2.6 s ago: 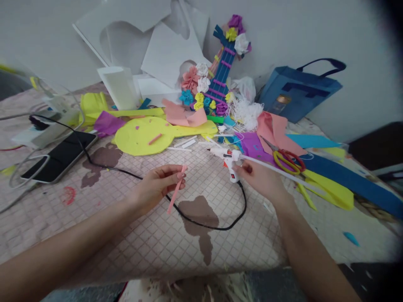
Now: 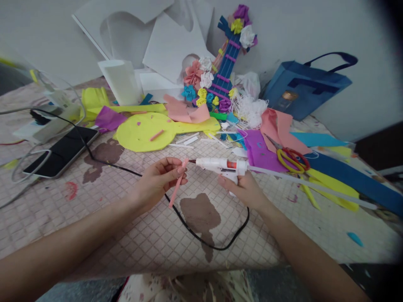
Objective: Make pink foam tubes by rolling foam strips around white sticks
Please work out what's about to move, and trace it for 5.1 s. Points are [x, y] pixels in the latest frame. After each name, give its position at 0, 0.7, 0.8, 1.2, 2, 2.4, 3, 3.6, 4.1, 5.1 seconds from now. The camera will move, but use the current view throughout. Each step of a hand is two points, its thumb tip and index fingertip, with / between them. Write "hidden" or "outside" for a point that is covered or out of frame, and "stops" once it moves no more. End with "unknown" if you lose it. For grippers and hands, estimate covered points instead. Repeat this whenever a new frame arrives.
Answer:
pink foam tube: [178, 185] [181, 189] [181, 189] [185, 193] [191, 204] [189, 205] [186, 201] [189, 206] [187, 211] [191, 199]
white hot glue gun: [223, 166] [229, 156] stops
left hand: [185, 169]/[181, 166] [190, 176]/[185, 172] [190, 176]/[186, 172] [193, 180]/[188, 177] [203, 195]/[197, 189] [201, 194]/[196, 187] [195, 184]/[191, 181] [202, 195]/[195, 186] [202, 197]/[196, 189] [200, 198]/[196, 191]
right hand: [219, 178]/[216, 175] [224, 167]/[225, 162] [225, 167]/[227, 164] [229, 170]/[235, 180] [204, 184]/[203, 188] [206, 185]/[201, 185] [205, 190]/[192, 180] [203, 186]/[200, 189] [201, 191]/[199, 193] [205, 187]/[202, 189]

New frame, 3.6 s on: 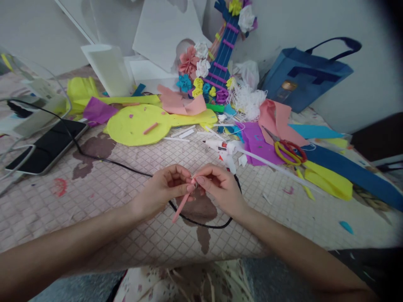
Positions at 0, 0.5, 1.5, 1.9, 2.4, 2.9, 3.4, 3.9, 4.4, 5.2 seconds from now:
pink foam tube: [184, 200] [182, 206] [185, 193] [188, 187] [189, 188] [189, 186] [182, 188] [182, 187] [186, 192] [190, 188]
left hand: [197, 189]/[190, 180] [197, 191]/[191, 183] [195, 192]/[191, 185] [197, 191]/[188, 184] [197, 191]/[189, 187] [198, 191]/[187, 183] [193, 183]/[187, 179] [192, 182]/[189, 179] [197, 193]/[190, 184] [198, 193]/[188, 186]
right hand: [198, 180]/[195, 183] [196, 185]/[194, 187] [200, 181]/[197, 183] [201, 178]/[195, 179] [196, 182]/[194, 171] [205, 167]/[209, 175] [205, 170]/[206, 180] [201, 177]/[203, 169] [198, 185]/[200, 186] [206, 179]/[197, 173]

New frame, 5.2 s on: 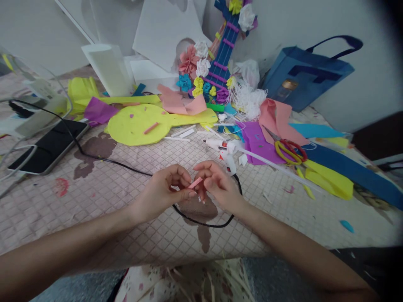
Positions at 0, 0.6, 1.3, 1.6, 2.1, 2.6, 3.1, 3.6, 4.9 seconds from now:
pink foam tube: [190, 187] [184, 188] [178, 182] [182, 187] [180, 185] [149, 129] [141, 119] [142, 127] [142, 127]
thin white stick: [177, 139] [177, 139] [177, 139] [177, 139] [177, 139] [177, 139] [177, 139] [177, 139] [183, 154]
left hand: [198, 192]/[189, 185] [193, 181]/[193, 174] [188, 172]/[189, 168] [192, 181]/[190, 177] [189, 176]/[188, 171] [160, 140]/[161, 139] [148, 121]/[145, 120] [168, 135]/[172, 136] [178, 148]/[178, 147]
right hand: [207, 178]/[198, 172] [211, 166]/[202, 172] [202, 172]/[200, 172] [198, 176]/[199, 182] [209, 166]/[210, 182] [199, 176]/[200, 187] [199, 179]/[200, 190] [196, 186]/[207, 197] [194, 198]/[193, 201]

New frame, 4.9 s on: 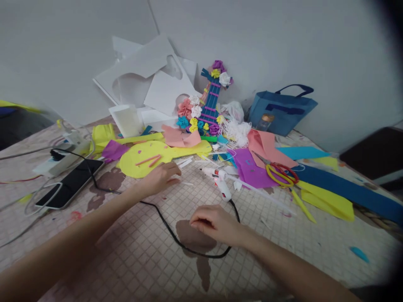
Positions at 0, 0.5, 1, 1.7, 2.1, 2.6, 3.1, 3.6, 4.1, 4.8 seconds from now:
large pink foam sheet: [181, 138] [181, 138] [181, 138] [181, 138] [181, 138] [181, 138] [184, 135] [170, 117] [176, 151] [165, 177]
small pink foam scrap: hidden hidden hidden [171, 174] [178, 162] [183, 155] [188, 148] [192, 142] stops
left hand: [178, 177]/[178, 176] [173, 134]/[172, 131] unknown
right hand: [193, 226]/[192, 229] [190, 233]/[191, 239] [195, 225]/[192, 231] [190, 230]/[191, 237] [190, 230]/[194, 237] [193, 228]/[193, 233] [192, 227]/[198, 233] [198, 226]/[194, 228] [194, 219]/[197, 222] [198, 206]/[194, 222]

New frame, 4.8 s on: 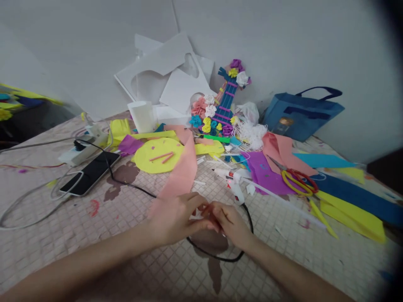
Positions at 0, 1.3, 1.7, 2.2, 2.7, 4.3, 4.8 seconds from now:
thin white stick: [198, 182] [198, 182] [198, 182] [198, 181] [204, 164] [177, 201] [177, 201]
left hand: [211, 221]/[204, 212] [190, 197]/[189, 202] [178, 174]/[176, 174] [193, 180]/[195, 180] [205, 165]/[203, 167] [175, 179]/[171, 175] [175, 178]/[172, 173]
right hand: [213, 207]/[207, 223] [232, 193]/[196, 198] [209, 215]/[213, 222] [204, 226]/[204, 224] [204, 229]/[202, 231] [230, 220]/[233, 227] [290, 179]/[302, 177]

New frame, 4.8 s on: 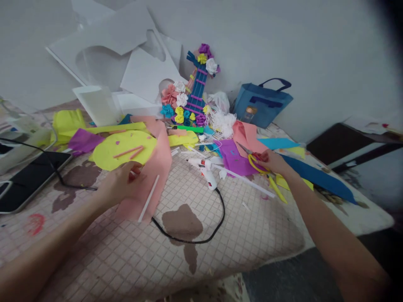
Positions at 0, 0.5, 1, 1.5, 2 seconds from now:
red and yellow scissors: [256, 159] [260, 161] [266, 163] [256, 181] hidden

